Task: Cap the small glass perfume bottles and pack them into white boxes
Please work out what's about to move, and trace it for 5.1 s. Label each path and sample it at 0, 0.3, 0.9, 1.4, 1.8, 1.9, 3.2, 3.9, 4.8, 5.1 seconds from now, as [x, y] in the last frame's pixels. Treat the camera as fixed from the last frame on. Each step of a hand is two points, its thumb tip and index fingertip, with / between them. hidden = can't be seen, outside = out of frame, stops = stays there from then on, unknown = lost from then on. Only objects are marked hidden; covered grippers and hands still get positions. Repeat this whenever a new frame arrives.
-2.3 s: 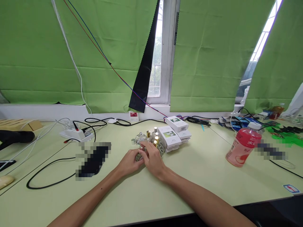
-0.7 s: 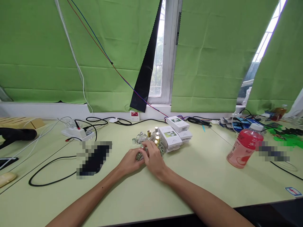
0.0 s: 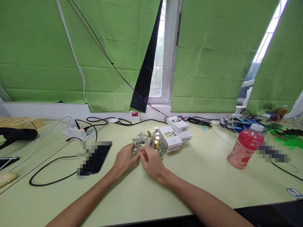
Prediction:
clear glass perfume bottle with silver cap: [136, 149] [130, 147] [125, 140] [129, 140] stops
clear ribbed glass perfume bottle: [141, 138] [141, 138] [141, 138] [141, 138] [141, 138] [141, 138] [141, 140] [141, 141] [140, 149] [140, 149]
left hand: [139, 151]/[135, 152] [132, 149]/[129, 147] [130, 140]/[126, 140] [131, 140]/[128, 138] [133, 139]/[128, 134] [136, 141]/[134, 136] [138, 144]/[139, 137] [140, 145]/[137, 146] [140, 154]/[134, 156] [142, 153]/[138, 151]
right hand: [141, 154]/[139, 155] [139, 161]/[136, 162] [138, 165]/[135, 165] [138, 164]/[135, 165] [138, 165]/[135, 165] [138, 165]/[136, 166] [138, 166]/[136, 167] [139, 165]/[137, 167] [144, 159]/[142, 155] [145, 158]/[143, 151]

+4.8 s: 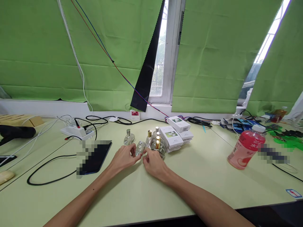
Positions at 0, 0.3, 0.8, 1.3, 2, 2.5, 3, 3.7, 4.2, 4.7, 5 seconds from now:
clear ribbed glass perfume bottle: [140, 149] [140, 149] [139, 152] [140, 153] stops
small white spray pump: hidden hidden hidden hidden hidden hidden hidden [144, 135] [141, 141] [142, 143] [142, 145]
left hand: [141, 153]/[134, 156] [142, 152]/[138, 151] [138, 156]/[135, 157] [141, 157]/[138, 155] [135, 144]/[141, 147] [140, 142]/[142, 142] [144, 146]/[147, 139] [146, 141]/[145, 138] [143, 139]/[142, 145] [144, 142]/[142, 145] [144, 144]/[142, 148]
right hand: [145, 158]/[142, 154] [145, 158]/[143, 151] [146, 158]/[147, 145] [147, 159]/[145, 147] [144, 161]/[144, 149] [141, 160]/[145, 157] stops

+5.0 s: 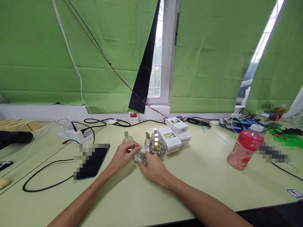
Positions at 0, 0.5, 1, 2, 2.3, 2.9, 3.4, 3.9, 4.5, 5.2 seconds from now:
small silver bottle cap: hidden hidden hidden hidden hidden hidden hidden hidden [133, 149] [136, 144]
left hand: [142, 147]/[140, 151] [142, 148]/[141, 151] [141, 149]/[142, 152] [141, 150]/[141, 152] [141, 150]/[142, 152] [141, 150]/[142, 152] [141, 149]/[141, 151] [136, 144]/[136, 144] [133, 151]/[137, 148] [138, 146]/[136, 141]

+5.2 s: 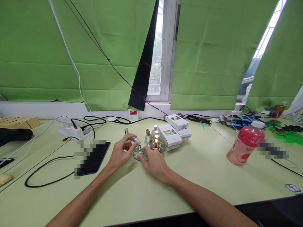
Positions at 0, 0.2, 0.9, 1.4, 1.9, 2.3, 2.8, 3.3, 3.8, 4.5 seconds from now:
left hand: [138, 143]/[136, 138] [138, 145]/[138, 140] [140, 148]/[141, 144] [141, 147]/[142, 145] [143, 149]/[139, 146] [142, 148]/[140, 147] [143, 147]/[139, 147] [142, 147]/[143, 147] [142, 147]/[139, 148] [142, 147]/[144, 146]

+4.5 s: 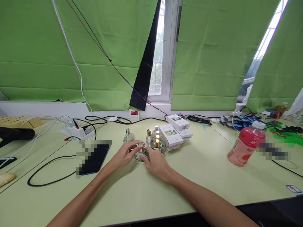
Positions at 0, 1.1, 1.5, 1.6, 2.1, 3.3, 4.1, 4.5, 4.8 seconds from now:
clear glass perfume bottle with silver cap: [128, 137] [128, 137] [128, 137] [128, 137] [128, 137] [131, 139] [136, 135] stops
clear ribbed glass perfume bottle: [141, 154] [137, 150] [138, 150] [138, 150] [138, 146] [136, 140] [140, 139] stops
small silver bottle cap: [141, 145] [134, 140] [135, 140] [136, 140] [138, 138] [135, 134] [139, 134] stops
left hand: [143, 147]/[145, 146] [137, 141]/[135, 142] [138, 141]/[136, 140] [139, 142]/[137, 140] [140, 146]/[137, 137] [139, 141]/[130, 131] [150, 141]/[137, 129] stops
right hand: [142, 156]/[144, 151] [143, 158]/[143, 147] [143, 158]/[142, 151] [143, 159]/[141, 152] [142, 162]/[141, 149] [152, 150]/[153, 126] [154, 155]/[145, 131] [152, 153]/[145, 132] [152, 151]/[146, 133]

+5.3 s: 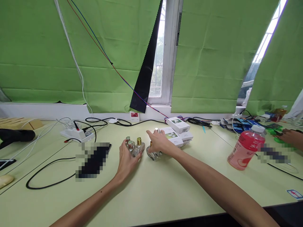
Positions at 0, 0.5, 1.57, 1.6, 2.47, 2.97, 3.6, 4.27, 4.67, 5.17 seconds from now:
clear glass perfume bottle with silver cap: [128, 144] [125, 144] [122, 147] [122, 148] [125, 148] [126, 147] [128, 144] [128, 143] [128, 143] [129, 141]
clear ribbed glass perfume bottle: [132, 147] [128, 148] [127, 151] [127, 151] [131, 149] [131, 148] [133, 146] [133, 146] [133, 145] [134, 143]
small silver bottle cap: [130, 143] [127, 143] [127, 144] [126, 144] [130, 142] [131, 141] [133, 139] [133, 139] [133, 138] [133, 136]
glass perfume bottle with gold cap: [153, 152] [148, 151] [145, 146] [145, 147] [142, 147] [143, 145] [144, 143] stops
right hand: [149, 151]/[148, 135] [143, 149]/[146, 136] [144, 150]/[158, 132] [145, 150]/[159, 132] [145, 152]/[155, 140] [144, 153]/[154, 138] [148, 150]/[157, 133] [147, 151]/[157, 131] [148, 150]/[155, 132] [148, 148]/[155, 134]

